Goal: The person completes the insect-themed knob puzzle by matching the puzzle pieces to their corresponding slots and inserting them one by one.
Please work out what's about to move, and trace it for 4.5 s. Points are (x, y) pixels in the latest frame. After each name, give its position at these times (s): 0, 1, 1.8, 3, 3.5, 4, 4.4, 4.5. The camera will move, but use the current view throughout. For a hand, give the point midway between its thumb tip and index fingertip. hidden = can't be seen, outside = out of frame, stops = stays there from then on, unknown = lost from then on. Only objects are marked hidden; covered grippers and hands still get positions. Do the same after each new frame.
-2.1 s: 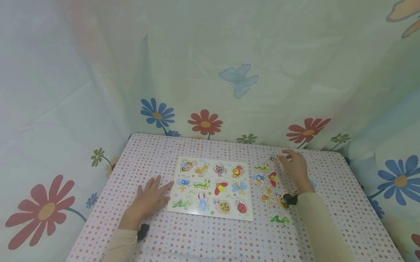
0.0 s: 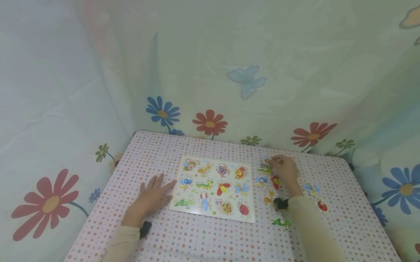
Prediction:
striped bee puzzle piece: (270, 160) (226, 161) (190, 164) stops
right hand: (281, 159) (236, 161) (202, 163) (201, 162) (221, 161) (247, 166) (271, 174) (274, 175)

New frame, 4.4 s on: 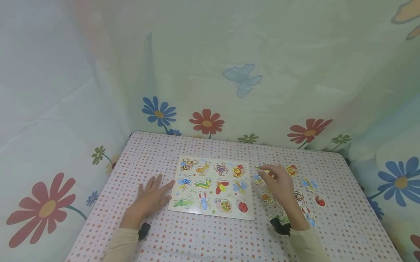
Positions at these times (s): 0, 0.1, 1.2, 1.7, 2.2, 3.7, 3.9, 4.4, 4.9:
orange ant puzzle piece: (266, 197) (266, 197) (268, 196) (267, 196) (262, 194) (204, 170) stops
right hand: (269, 171) (272, 172) (276, 195) (275, 194) (270, 192) (217, 166) (213, 165) (210, 167) (209, 169)

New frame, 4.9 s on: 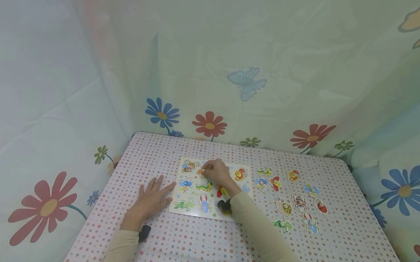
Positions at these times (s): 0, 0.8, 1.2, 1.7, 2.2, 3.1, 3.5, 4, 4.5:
right hand: (211, 171) (215, 168) (223, 168) (234, 175) (250, 180) unknown

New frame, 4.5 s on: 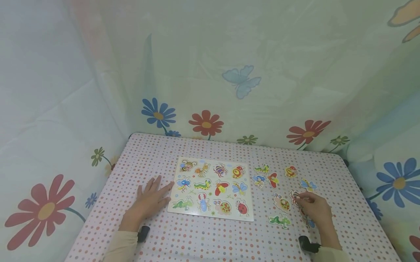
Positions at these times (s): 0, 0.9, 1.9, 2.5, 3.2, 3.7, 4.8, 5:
striped spider puzzle piece: (297, 198) (278, 189) (235, 171) (220, 170) stops
right hand: (308, 198) (290, 186) (246, 170) (231, 168) (229, 170) (228, 170) (246, 168) (253, 169)

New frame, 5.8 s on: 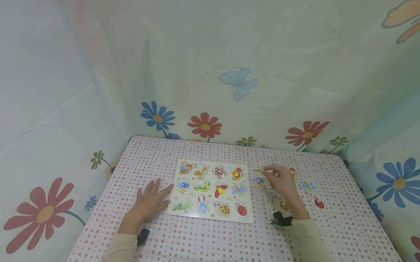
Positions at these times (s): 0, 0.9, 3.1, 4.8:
yellow and red bug puzzle piece: (293, 171) (293, 171) (286, 171) (238, 173)
right hand: (273, 170) (302, 166) (299, 170) (250, 171)

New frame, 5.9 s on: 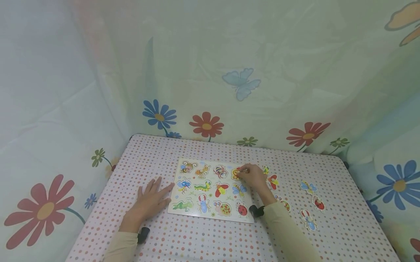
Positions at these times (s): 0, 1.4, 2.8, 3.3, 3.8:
right hand: (248, 172) (265, 171) (275, 177) (270, 180) (270, 182)

